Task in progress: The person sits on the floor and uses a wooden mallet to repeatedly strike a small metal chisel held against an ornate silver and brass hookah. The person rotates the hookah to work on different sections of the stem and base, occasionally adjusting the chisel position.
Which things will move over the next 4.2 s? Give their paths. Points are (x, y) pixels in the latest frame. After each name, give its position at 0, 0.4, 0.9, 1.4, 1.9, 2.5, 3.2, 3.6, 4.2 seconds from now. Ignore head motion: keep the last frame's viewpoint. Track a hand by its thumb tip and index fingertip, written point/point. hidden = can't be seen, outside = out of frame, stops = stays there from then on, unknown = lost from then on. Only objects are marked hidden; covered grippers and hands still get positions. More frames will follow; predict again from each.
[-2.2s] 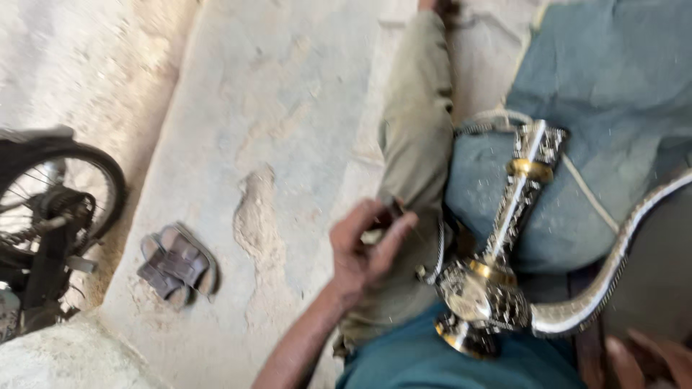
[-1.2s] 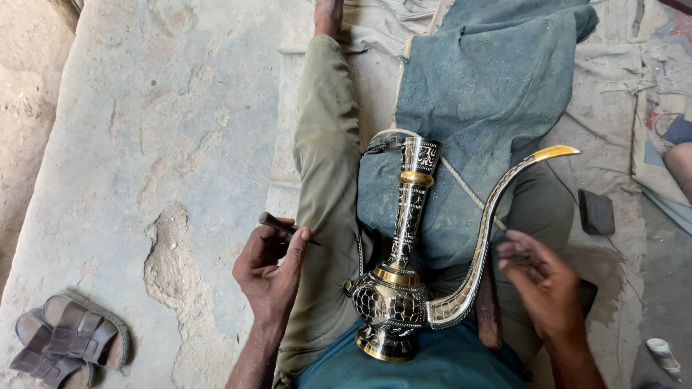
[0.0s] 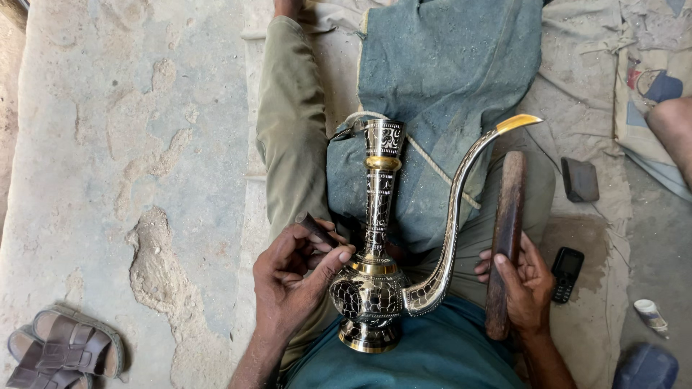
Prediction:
small metal chisel: (321, 233) (325, 236) (328, 229) (376, 209) (380, 209) (381, 216) (392, 211) (391, 211) (398, 209)
wooden mallet stick: (505, 244) (505, 244) (506, 243) (548, 270) (586, 295) (485, 242) (506, 261) (509, 261) (571, 244)
left hand: (342, 254)/(332, 243) (343, 254)/(333, 244) (347, 246)/(337, 236) (383, 234)/(381, 205) (385, 230)/(381, 201) (386, 233)/(387, 199) (389, 234)/(394, 195) (388, 231)/(395, 193) (391, 232)/(400, 198)
right hand: (500, 256)/(507, 228) (508, 255)/(507, 230) (510, 255)/(508, 232) (537, 285)/(538, 253) (537, 330)/(540, 307) (524, 294)/(533, 261) (547, 317)/(559, 311) (540, 314)/(552, 321) (513, 299)/(523, 302)

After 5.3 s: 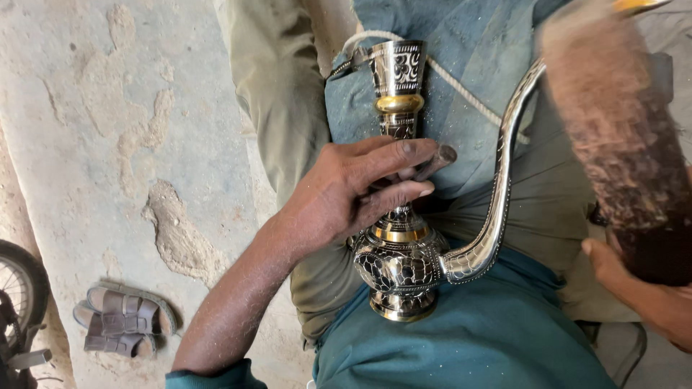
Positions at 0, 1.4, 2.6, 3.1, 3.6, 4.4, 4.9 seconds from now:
small metal chisel: (432, 165) (428, 159) (400, 189) (403, 181) (407, 174) (411, 176) (405, 177)
wooden mallet stick: (622, 151) (548, 166) (534, 187) (535, 168) (549, 125) (589, 112) (533, 163)
left hand: (425, 195)/(436, 150) (429, 182)/(430, 134) (414, 197)/(404, 157) (417, 193)/(405, 159) (419, 193)/(410, 154) (417, 196)/(411, 160) (415, 195)/(404, 162)
right hand: (590, 260)/(602, 225) (592, 238)/(603, 201) (623, 211)/(609, 187) (636, 228)/(604, 182) (633, 236)/(603, 189) (642, 236)/(616, 185) (645, 218)/(610, 163)

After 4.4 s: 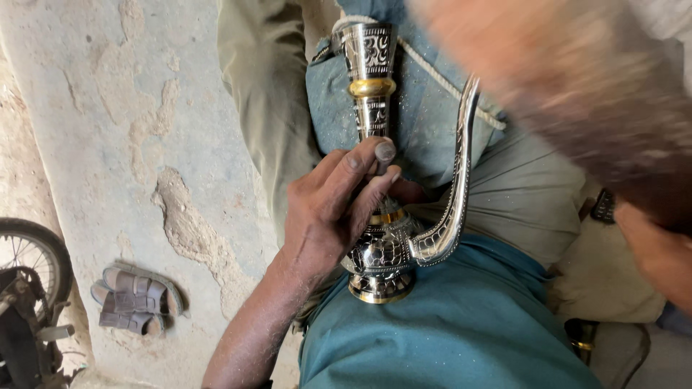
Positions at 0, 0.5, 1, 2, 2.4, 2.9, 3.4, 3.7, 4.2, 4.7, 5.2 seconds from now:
small metal chisel: (383, 159) (377, 160) (377, 162) (380, 161) (383, 160) (384, 162) (356, 194) (256, 173) (356, 140) (351, 151) (309, 174)
wooden mallet stick: (578, 92) (517, 146) (545, 98) (540, 103) (541, 101) (531, 144) (535, 152) (622, 162) (646, 156) (562, 80) (591, 90)
left hand: (392, 179)/(382, 143) (388, 177)/(375, 145) (389, 182)/(377, 144) (389, 185)/(378, 151) (389, 183)/(378, 146) (389, 188)/(381, 145) (356, 194)/(347, 176) (275, 172)/(253, 153) (377, 168)/(357, 149) (375, 179)/(363, 155) (335, 179)/(316, 166)
right hand: (636, 218)/(608, 166) (632, 199)/(594, 142) (613, 194)/(598, 162) (594, 185)/(587, 154) (594, 202)/(592, 176) (591, 202)/(595, 180) (578, 216)/(592, 199) (536, 221)/(555, 210) (573, 216)/(594, 205) (566, 193)/(579, 187) (545, 119)/(559, 109)

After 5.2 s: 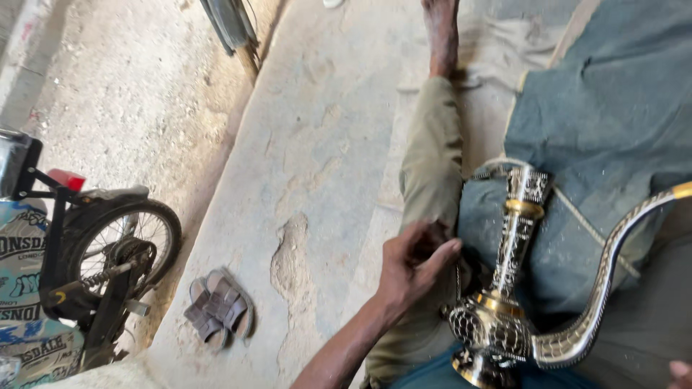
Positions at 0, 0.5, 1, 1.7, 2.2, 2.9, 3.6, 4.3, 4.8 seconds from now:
small metal chisel: (441, 236) (444, 236) (538, 263) (532, 259) (534, 268) (480, 257) (495, 239) (498, 244) (502, 243)
wooden mallet stick: (667, 284) outside outside outside outside outside outside outside outside
left hand: (459, 247)/(449, 232) (465, 246)/(454, 243) (530, 285)/(543, 255) (536, 283)/(543, 258) (535, 289)/(538, 273) (483, 283)/(488, 255) (492, 264)/(494, 241) (499, 270)/(493, 231) (502, 269)/(497, 230)
right hand: (619, 297)/(632, 293) (625, 284)/(639, 278) (667, 366)/(691, 343) outside outside outside outside outside outside

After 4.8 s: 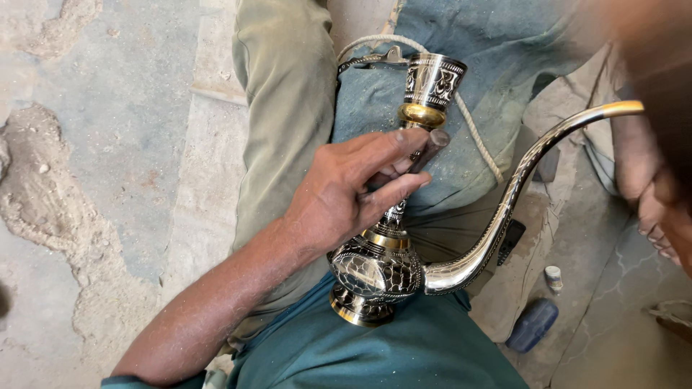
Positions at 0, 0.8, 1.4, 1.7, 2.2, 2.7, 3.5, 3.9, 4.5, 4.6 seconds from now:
small metal chisel: (428, 151) (433, 158) (418, 129) (420, 131) (429, 132) (438, 130) (432, 137) (431, 139) (430, 136) (429, 132)
wooden mallet stick: (660, 81) (571, 159) (619, 105) (576, 111) (635, 79) (673, 68) (586, 109) stops
left hand: (423, 185)/(425, 132) (422, 191)/(434, 142) (420, 167)/(424, 114) (421, 171)/(422, 111) (426, 171)/(430, 113) (430, 171)/(435, 113) (427, 173)/(436, 115) (425, 174)/(435, 116) stops
right hand: (585, 203)/(600, 171) (591, 195)/(606, 162) (595, 198)/(608, 167) (608, 207)/(621, 178) (608, 207)/(620, 178) (604, 203)/(613, 176) (597, 192)/(604, 166) stops

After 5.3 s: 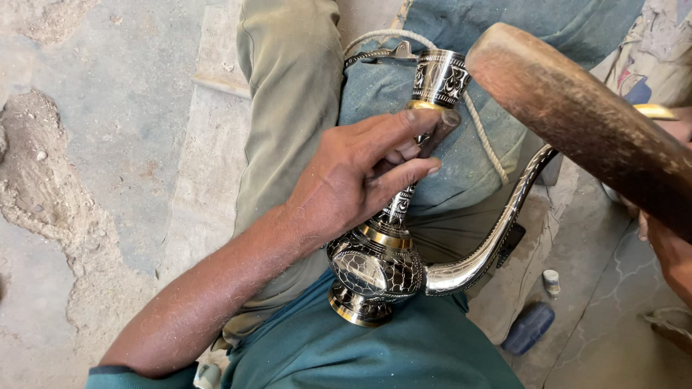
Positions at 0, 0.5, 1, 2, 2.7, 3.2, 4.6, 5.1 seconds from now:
ornate silver and brass ewer (hookah): (388, 227) (388, 227) (388, 227) (388, 227) (388, 227) (388, 227) (391, 218) (382, 203)
small metal chisel: (438, 133) (437, 129) (402, 131) (406, 139) (402, 142) (405, 131) hidden outside
wooden mallet stick: (589, 128) (651, 64) (646, 134) (667, 82) (562, 116) hidden (552, 210) (536, 204)
left hand: (432, 171)/(433, 113) (432, 166)/(435, 112) (404, 152)/(403, 119) (412, 171)/(405, 116) (408, 173)/(399, 119) (408, 172)/(403, 114) (367, 65)/(373, 42) (378, 22)/outside
right hand: (590, 200)/(593, 180) (590, 201)/(592, 182) (581, 219)/(596, 203) (585, 220)/(601, 203) (607, 198)/(615, 174) (607, 203)/(612, 177) (469, 249)/(493, 208) (469, 248)/(490, 208)

